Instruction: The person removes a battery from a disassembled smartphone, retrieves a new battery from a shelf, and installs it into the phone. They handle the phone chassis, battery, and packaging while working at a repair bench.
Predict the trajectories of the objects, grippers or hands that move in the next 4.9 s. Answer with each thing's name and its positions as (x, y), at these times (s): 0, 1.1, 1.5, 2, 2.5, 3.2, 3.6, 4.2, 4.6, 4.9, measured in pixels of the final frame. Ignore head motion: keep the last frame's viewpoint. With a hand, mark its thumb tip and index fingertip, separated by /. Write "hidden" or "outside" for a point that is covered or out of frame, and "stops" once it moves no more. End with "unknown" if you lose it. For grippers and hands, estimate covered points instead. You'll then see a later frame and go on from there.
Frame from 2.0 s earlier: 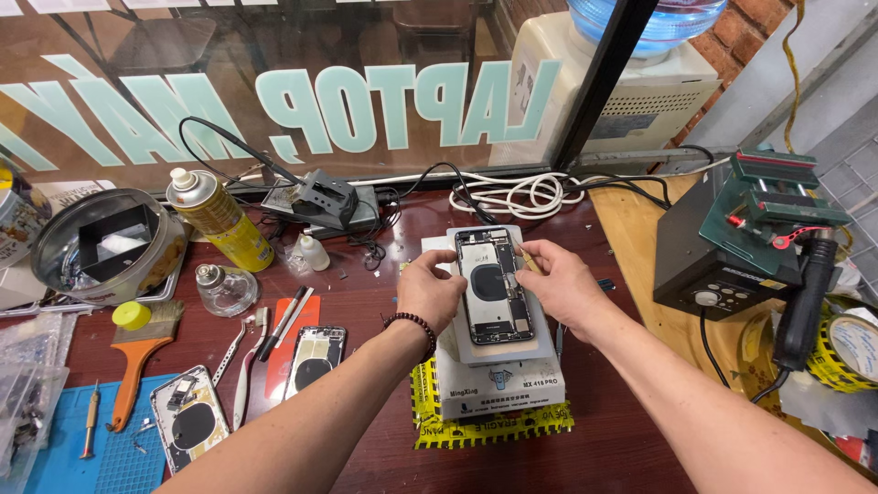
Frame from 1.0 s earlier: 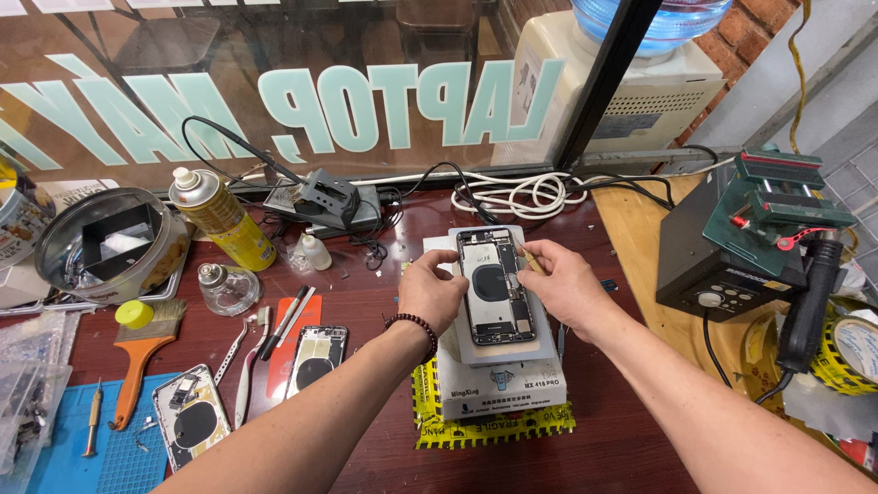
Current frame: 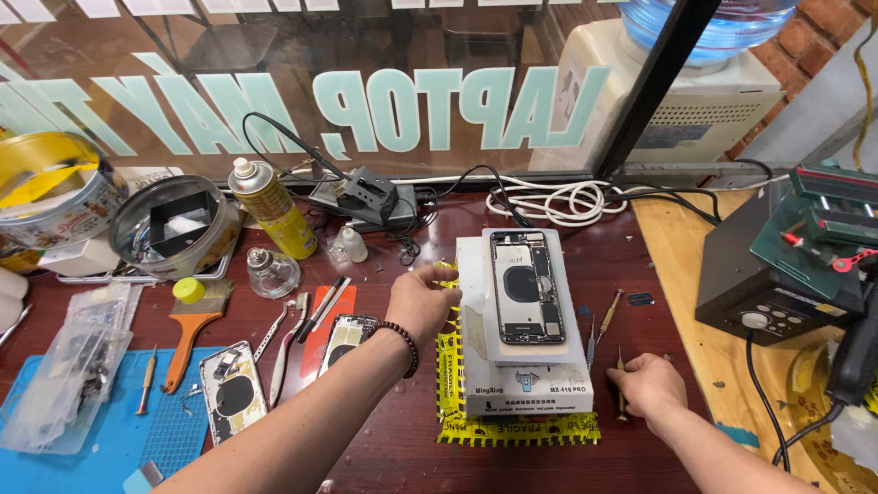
left hand: (460, 295)/(458, 278) (329, 185)/(349, 191) (21, 189)/(50, 193) outside unknown
right hand: (608, 374)/(624, 378) (337, 145)/(307, 195) (50, 134)/(22, 191) outside unknown

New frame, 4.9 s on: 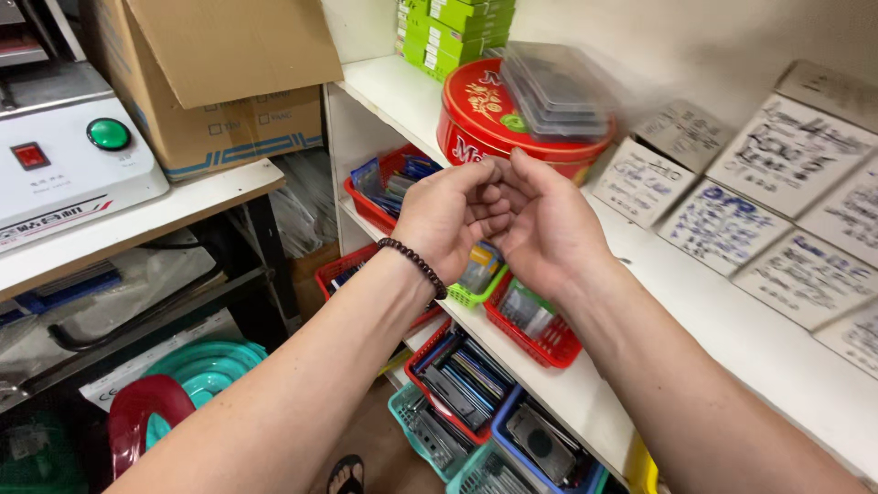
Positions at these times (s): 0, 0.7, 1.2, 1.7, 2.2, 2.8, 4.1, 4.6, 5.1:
left hand: (486, 161)/(498, 170) (441, 63)/(471, 91) (454, 68)/(484, 103) (420, 75)/(432, 87) (424, 93)/(430, 105) (429, 102)/(434, 109) (418, 106)/(409, 105) (455, 52)/(462, 60) (479, 21)/(478, 42)
right hand: (523, 152)/(493, 163) (467, 74)/(456, 85) (483, 79)/(472, 95) (463, 60)/(444, 83) (507, 3)/(479, 41) (501, 13)/(484, 43) (453, 51)/(475, 6) (491, 15)/(487, 25) (491, 15)/(494, 26)

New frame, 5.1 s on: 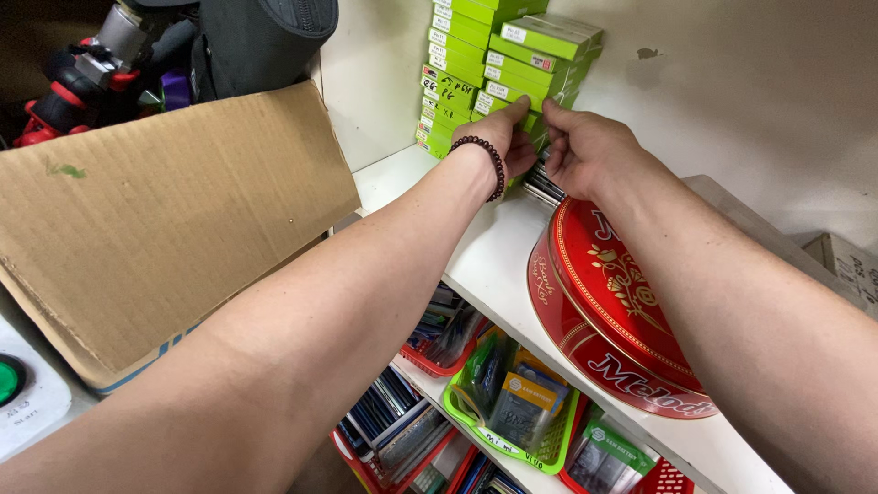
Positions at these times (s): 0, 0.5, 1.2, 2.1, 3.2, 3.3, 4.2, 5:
green and white Graphene battery box: (508, 108) (510, 108) (508, 106) (478, 205) outside outside outside hidden
left hand: (524, 100)/(519, 122) (527, 103)/(519, 124) (525, 102)/(519, 119) (427, 227)/(468, 230) outside outside outside outside
right hand: (548, 100)/(551, 112) (551, 90)/(552, 109) (547, 93)/(547, 111) (526, 166)/(512, 145) outside/(859, 317) outside outside outside

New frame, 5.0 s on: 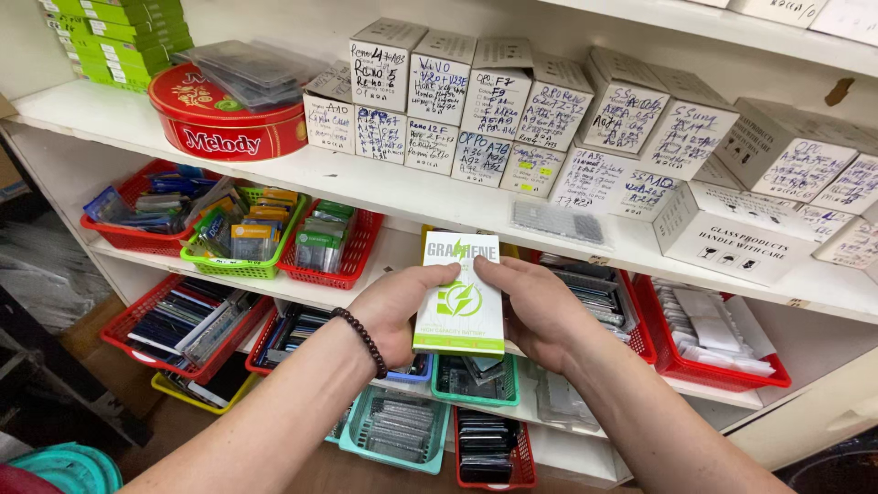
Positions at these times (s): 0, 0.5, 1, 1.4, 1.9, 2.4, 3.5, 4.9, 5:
green and white Graphene battery box: (461, 292) (494, 291) (560, 328) (571, 323) (564, 314) (546, 316) (548, 330) (534, 333) (537, 334)
left hand: (454, 269)/(473, 275) (485, 266)/(500, 272) (528, 290)/(526, 288) (525, 282)/(530, 284) (518, 281)/(526, 288) (489, 293)/(501, 302) (497, 317)/(498, 310) (468, 307)/(478, 322) (472, 309)/(483, 323)
right hand: (481, 260)/(461, 265) (534, 285)/(511, 296) (602, 313)/(572, 328) (621, 298)/(588, 294) (629, 296)/(598, 291) (612, 303)/(580, 313) (608, 318)/(580, 314) (595, 325)/(561, 317) (599, 325)/(563, 315)

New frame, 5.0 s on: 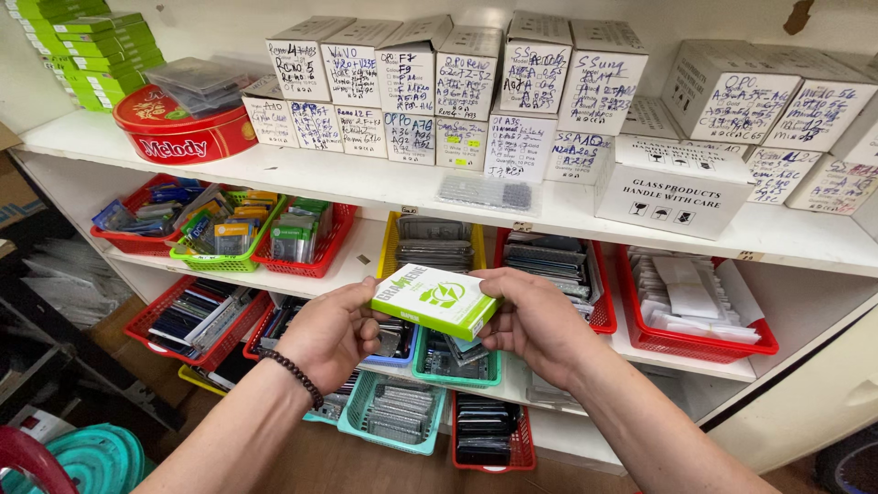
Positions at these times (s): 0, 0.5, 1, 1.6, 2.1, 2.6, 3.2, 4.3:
green and white Graphene battery box: (435, 299) (429, 304) (421, 301) (429, 298) (444, 287) (445, 280) (432, 287) (524, 215)
left hand: (372, 278)/(387, 292) (372, 288)/(385, 295) (367, 286)/(383, 300) (377, 287)/(384, 300) (397, 265)/(413, 259) (388, 229)/(428, 248) (373, 249)/(415, 278) (475, 170)/(494, 181)
right hand: (487, 285)/(465, 280) (481, 284)/(457, 277) (473, 278)/(452, 281) (482, 272)/(461, 281) (505, 283)/(483, 283) (500, 278)/(472, 281) (487, 287)/(466, 297) (568, 206)/(535, 195)

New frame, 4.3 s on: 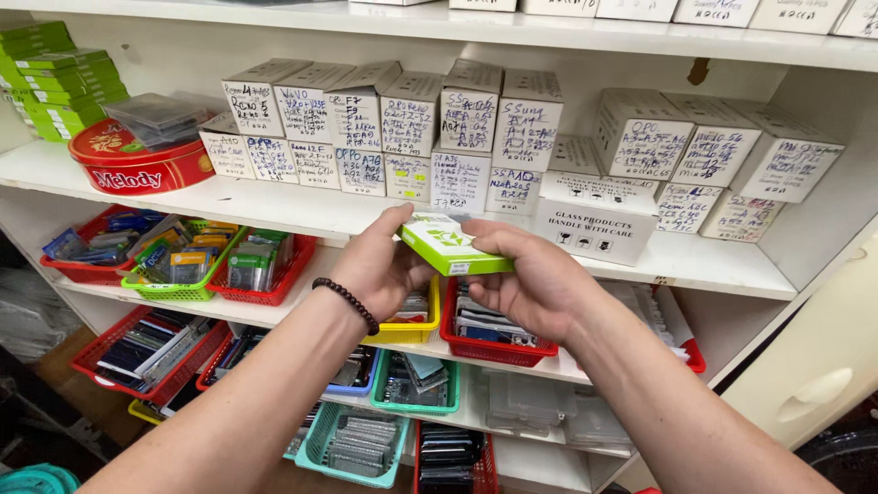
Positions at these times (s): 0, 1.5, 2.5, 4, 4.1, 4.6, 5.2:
green and white Graphene battery box: (450, 244) (535, 132) outside outside outside (474, 38) (377, 268)
white cardboard box marked F11pro: hidden outside outside outside outside (352, 24) (313, 309)
left hand: (405, 203)/(427, 213) outside outside outside outside (341, 70)/outside (315, 343)/(261, 291)
right hand: (481, 236)/(459, 225) (540, 75)/(537, 38) outside outside outside (489, 47)/(469, 57) (384, 271)/(352, 270)

